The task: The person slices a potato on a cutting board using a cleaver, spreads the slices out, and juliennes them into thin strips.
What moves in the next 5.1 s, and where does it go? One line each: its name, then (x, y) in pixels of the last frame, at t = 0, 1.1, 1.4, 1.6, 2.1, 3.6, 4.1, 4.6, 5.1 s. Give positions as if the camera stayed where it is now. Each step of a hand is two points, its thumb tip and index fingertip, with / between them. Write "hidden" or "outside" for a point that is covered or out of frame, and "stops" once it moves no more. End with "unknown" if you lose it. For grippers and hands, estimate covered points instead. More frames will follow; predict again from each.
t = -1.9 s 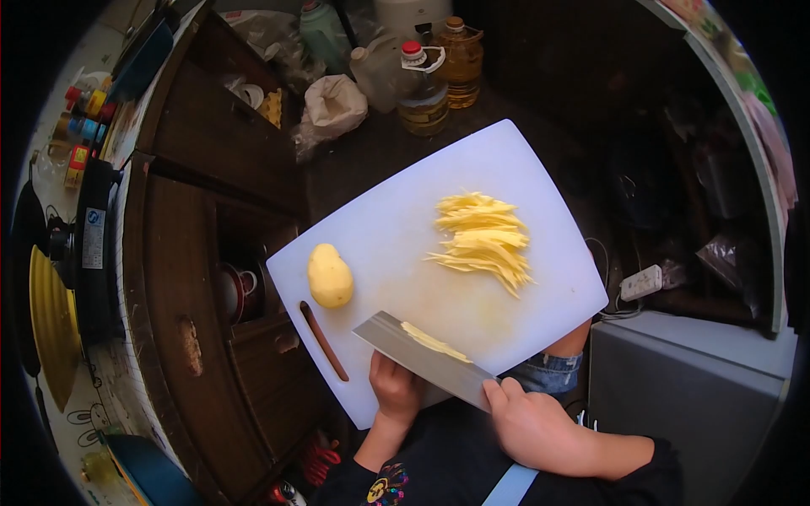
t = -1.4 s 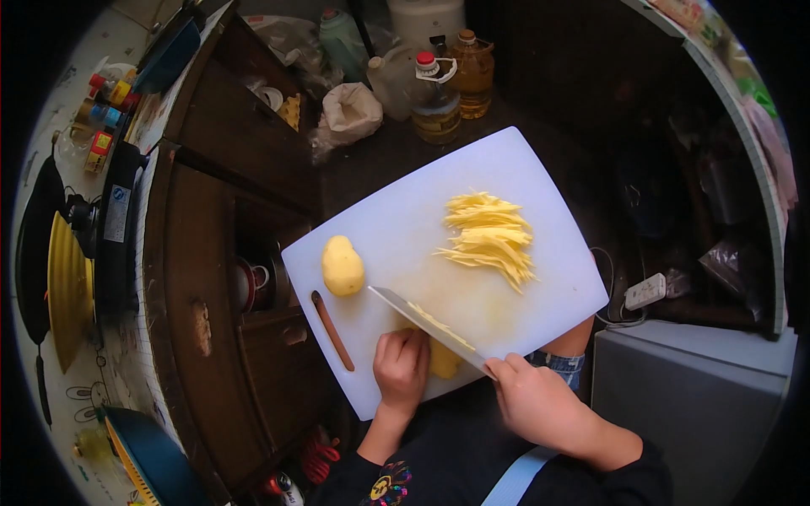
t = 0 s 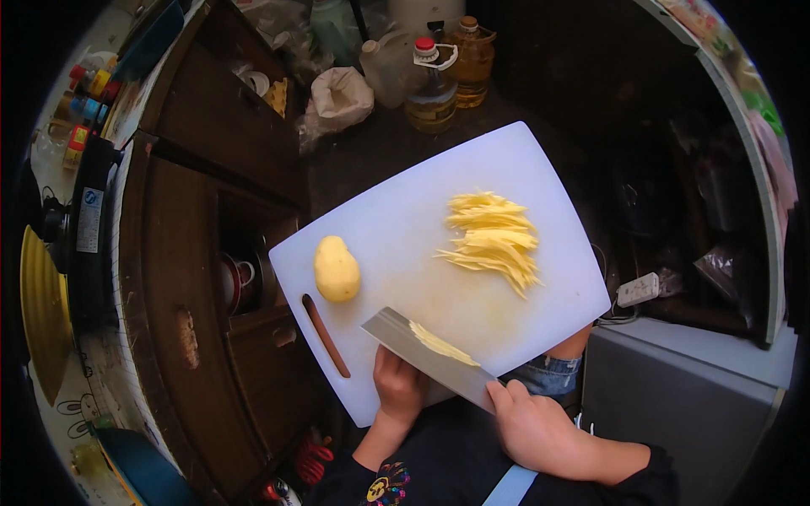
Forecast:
steel cleaver with wooden handle: (439, 361) (456, 381) (451, 376) (446, 370) (417, 350) (438, 367) (426, 353) (453, 371) (450, 384)
small bunch of potato strips: (442, 345) (456, 360) (454, 357) (449, 353) (425, 336) (445, 351) (441, 343) (462, 356) (459, 365)
right hand: (500, 412)/(499, 390) (517, 433)/(515, 414) (511, 429)/(512, 410) (507, 422)/(506, 399) (485, 398)/(483, 381) (498, 417)/(499, 398) (494, 404)/(491, 385) (517, 425)/(514, 406) (513, 435)/(513, 418)

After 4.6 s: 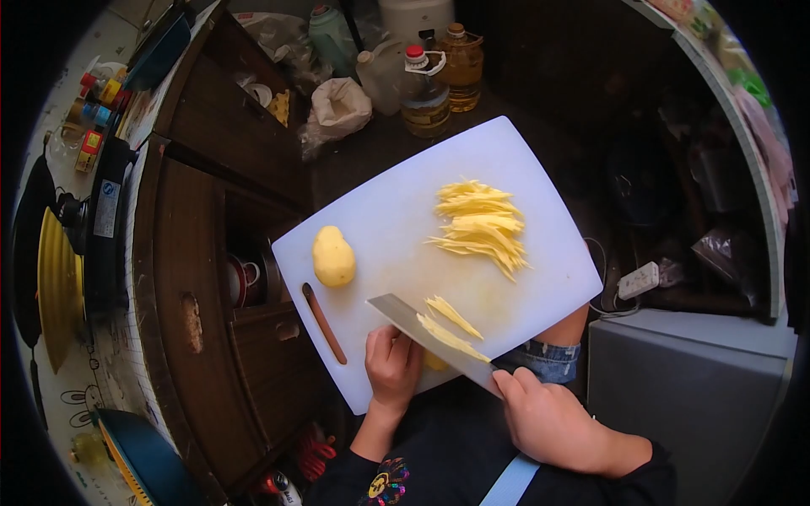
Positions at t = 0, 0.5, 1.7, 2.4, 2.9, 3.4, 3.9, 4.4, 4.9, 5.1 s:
steel cleaver with wooden handle: (442, 348) (440, 361) (464, 305) (508, 324) (513, 311) (522, 306) (525, 332) (522, 329) (503, 330) (487, 331)
stack of potato slices: (433, 361) hidden (431, 344) hidden hidden (437, 354) (437, 354) (437, 354) (437, 354) (423, 343)
small bunch of potato strips: (451, 333) (449, 343) (473, 298) (482, 300) (488, 282) (497, 269) stops
left hand: (413, 336)/(411, 327) (415, 340)/(411, 326) (415, 333)/(413, 326) (498, 385)/(510, 350) (495, 365)/(510, 316) (482, 339)/(501, 287) (462, 317)/(484, 273) (492, 327)/(508, 291) (390, 311)/(389, 288) (431, 362)/(397, 316)
right hand: (508, 402)/(504, 382) (505, 414)/(504, 396) (530, 359)/(521, 336) (558, 351)/(545, 333) (558, 337)/(549, 321) (565, 332)/(558, 320) (575, 351)/(568, 341) (573, 351)/(565, 340) (564, 389)/(558, 364) (548, 395)/(539, 370)

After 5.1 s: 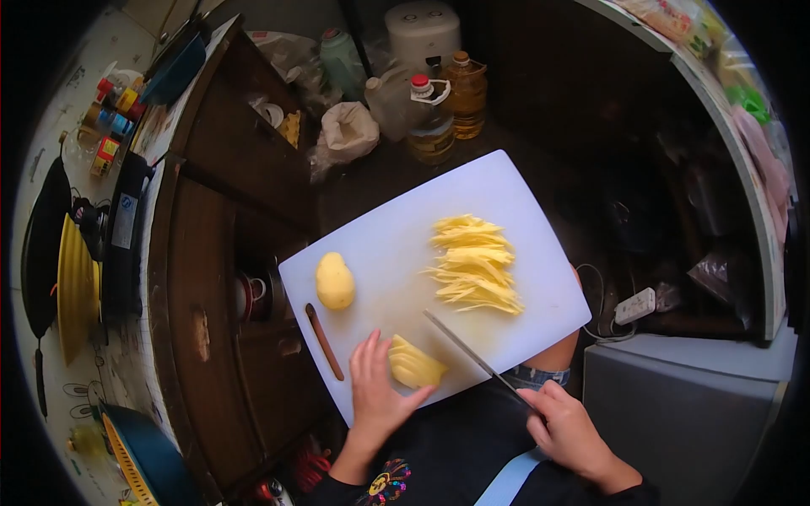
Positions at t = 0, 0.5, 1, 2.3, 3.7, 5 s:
steel cleaver with wooden handle: (473, 355) (463, 351) (459, 360) (424, 372) (431, 384) (434, 366)
left hand: (421, 382)/(391, 339) (437, 381)/(401, 338) (415, 375)/(402, 354) (409, 370)/(407, 353) (407, 362)/(404, 349) (407, 358)/(405, 348)
right hand: (529, 417)/(521, 394) (511, 422)/(504, 393) (510, 431)/(499, 393) (481, 425)/(471, 390) (490, 441)/(481, 407) (492, 422)/(489, 401)

